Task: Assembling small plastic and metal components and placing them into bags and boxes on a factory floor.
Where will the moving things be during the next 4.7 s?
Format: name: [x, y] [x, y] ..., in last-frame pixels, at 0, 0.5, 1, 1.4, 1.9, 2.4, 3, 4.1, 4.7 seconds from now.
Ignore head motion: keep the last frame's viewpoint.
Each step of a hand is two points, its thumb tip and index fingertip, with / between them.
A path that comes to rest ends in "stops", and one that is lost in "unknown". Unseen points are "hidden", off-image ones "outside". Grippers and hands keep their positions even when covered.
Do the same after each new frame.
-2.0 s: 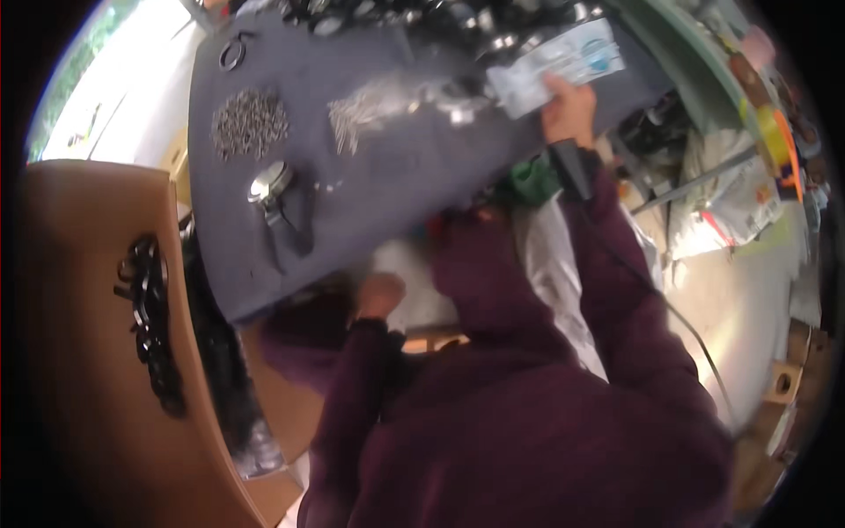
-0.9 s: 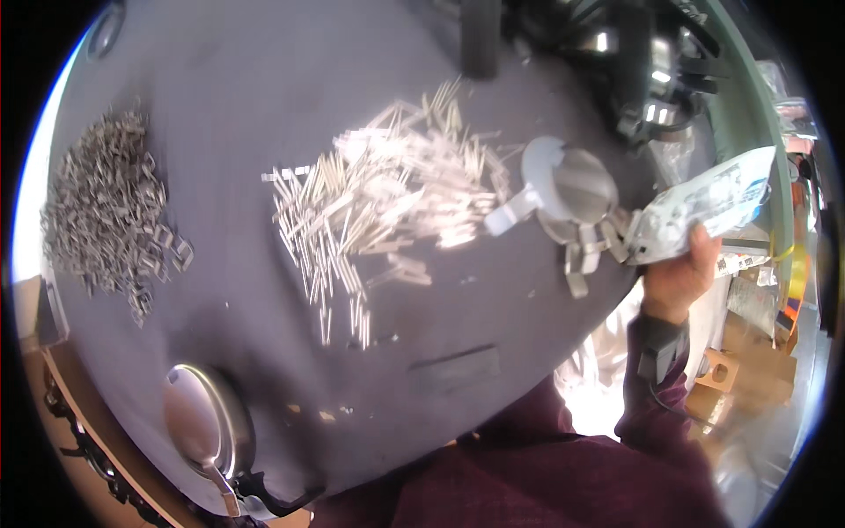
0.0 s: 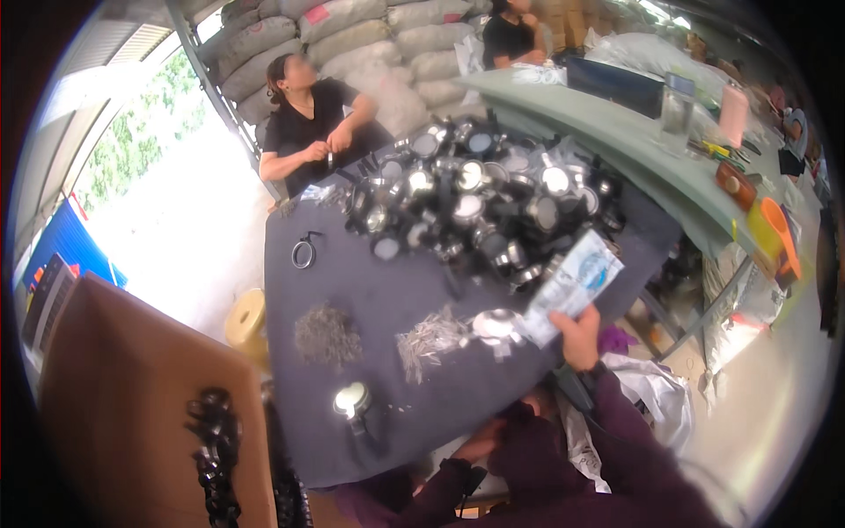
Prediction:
white and blue plastic packet: [572, 286] [560, 271] [576, 269] [582, 317] [583, 347] [557, 375] [543, 386] [561, 370] [541, 364]
small white piece: hidden [482, 458] [503, 518] hidden hidden hidden hidden hidden hidden
left hand: [507, 438]/[510, 421] [481, 463]/[483, 446] [503, 526]/[499, 507] unknown
right hand: [554, 313]/[558, 295] [545, 292]/[548, 272] [562, 288]/[565, 268] [566, 342]/[568, 313] [569, 369]/[567, 338] [552, 403]/[548, 371] [529, 415]/[526, 385] [534, 413]/[534, 386] [520, 404]/[515, 374]

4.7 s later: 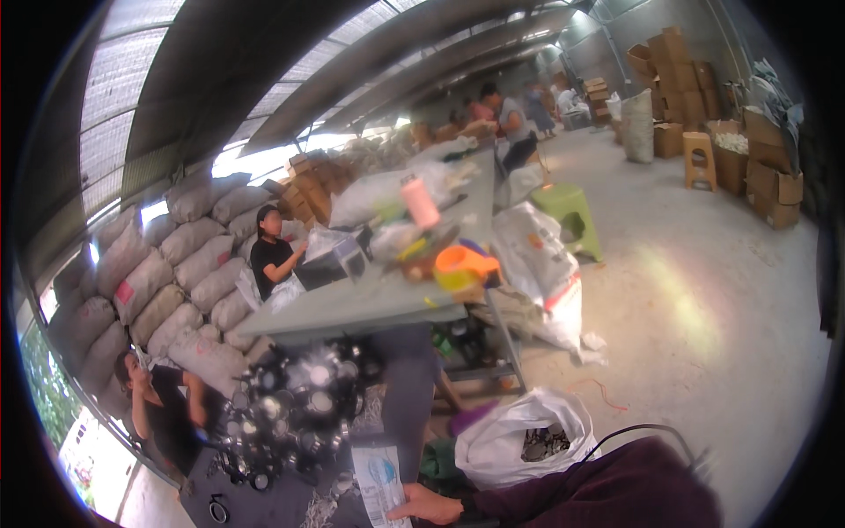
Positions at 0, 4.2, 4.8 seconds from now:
white and blue plastic packet: [380, 486] [396, 482] [398, 481]
right hand: [388, 514]/[373, 501] [401, 506]/[389, 492] [403, 501]/[391, 491]

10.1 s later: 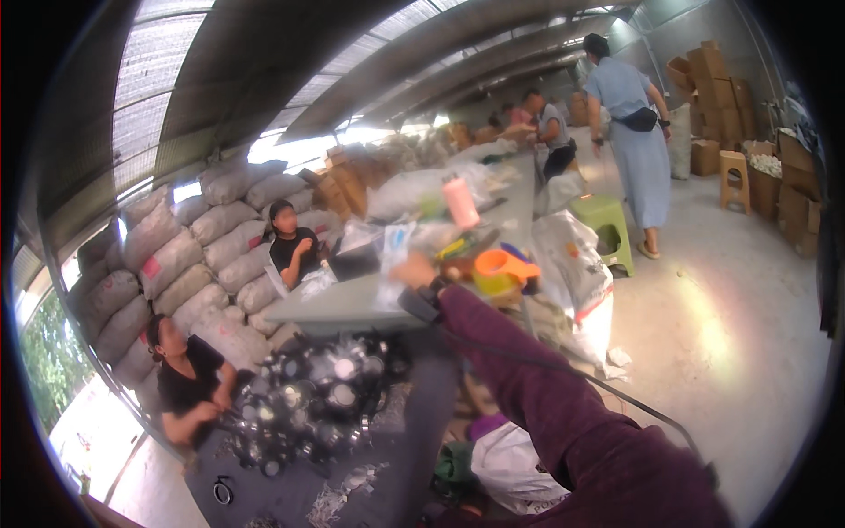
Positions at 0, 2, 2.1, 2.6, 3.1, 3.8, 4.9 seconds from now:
white and blue plastic packet: [393, 264] [364, 373] [360, 389] [359, 440] [356, 471] [360, 477] [286, 443]
right hand: [386, 277]/[398, 271] [370, 393]/[351, 377] [372, 407]/[354, 391] [370, 460]/[354, 449] [368, 487]/[353, 480] [369, 497]/[357, 490] [291, 457]/[279, 451]

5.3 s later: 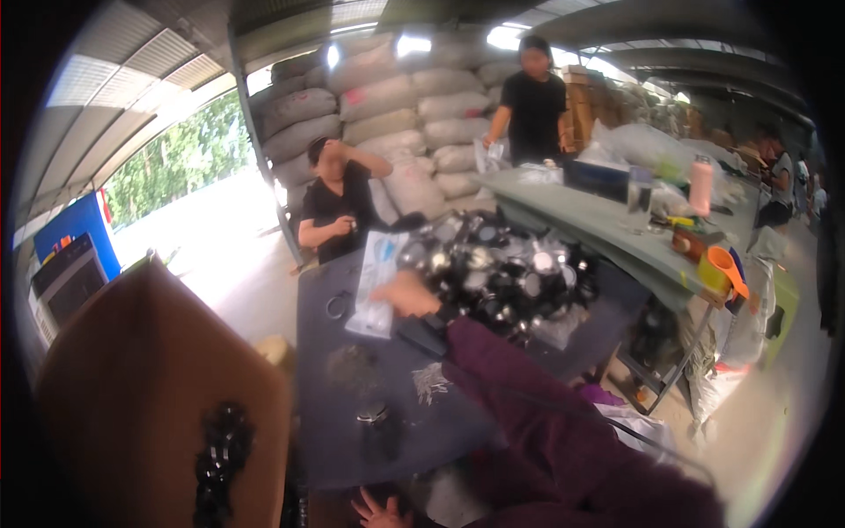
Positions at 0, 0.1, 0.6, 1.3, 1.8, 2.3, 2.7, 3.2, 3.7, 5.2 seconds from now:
white and blue plastic packet: [378, 284] [368, 297] [421, 366] [514, 386] [600, 377] [595, 391] [600, 396] [596, 394] [580, 396] [516, 391]
left hand: [410, 513]/[393, 497] [409, 513]/[392, 498] [409, 516]/[394, 500] [473, 482]/[467, 463] [530, 454]/[524, 452] [512, 461]/[503, 455] [508, 458]/[498, 446] [523, 465]/[511, 451] [502, 467]/[489, 454] [499, 481]/[490, 463]
right hand: [371, 295]/[370, 292] [370, 308]/[368, 303] [422, 388]/[409, 372] [506, 413]/[500, 390] [590, 407]/[589, 378] [585, 417]/[586, 392] [586, 425]/[586, 398] [582, 422]/[580, 397] [568, 420]/[565, 399] [511, 421]/[508, 400]

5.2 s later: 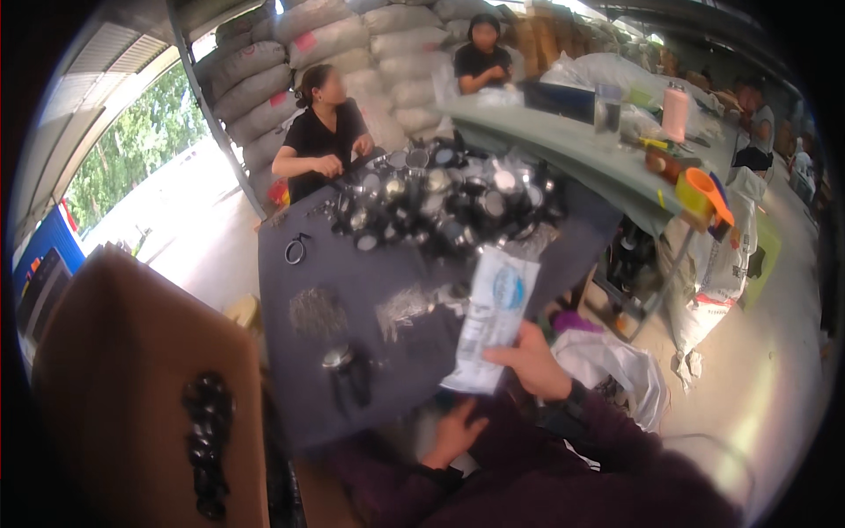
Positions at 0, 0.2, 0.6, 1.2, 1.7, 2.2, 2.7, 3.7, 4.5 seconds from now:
white and blue plastic packet: [491, 319] [460, 348] [431, 395] [445, 413] [430, 406] [420, 406] [434, 399] [433, 399] [435, 390]
left hand: [484, 419]/[473, 400] [446, 436]/[445, 425] [378, 462]/[379, 453] [391, 456]/[376, 441] [385, 454]/[374, 441] [420, 458]/[421, 456] [420, 455]/[419, 446] stops
right hand: [488, 354]/[483, 330] [457, 384]/[450, 358] [436, 425]/[426, 405] [445, 434]/[438, 416] [441, 430]/[430, 404] [440, 428]/[429, 403] [444, 426]/[435, 401] stops

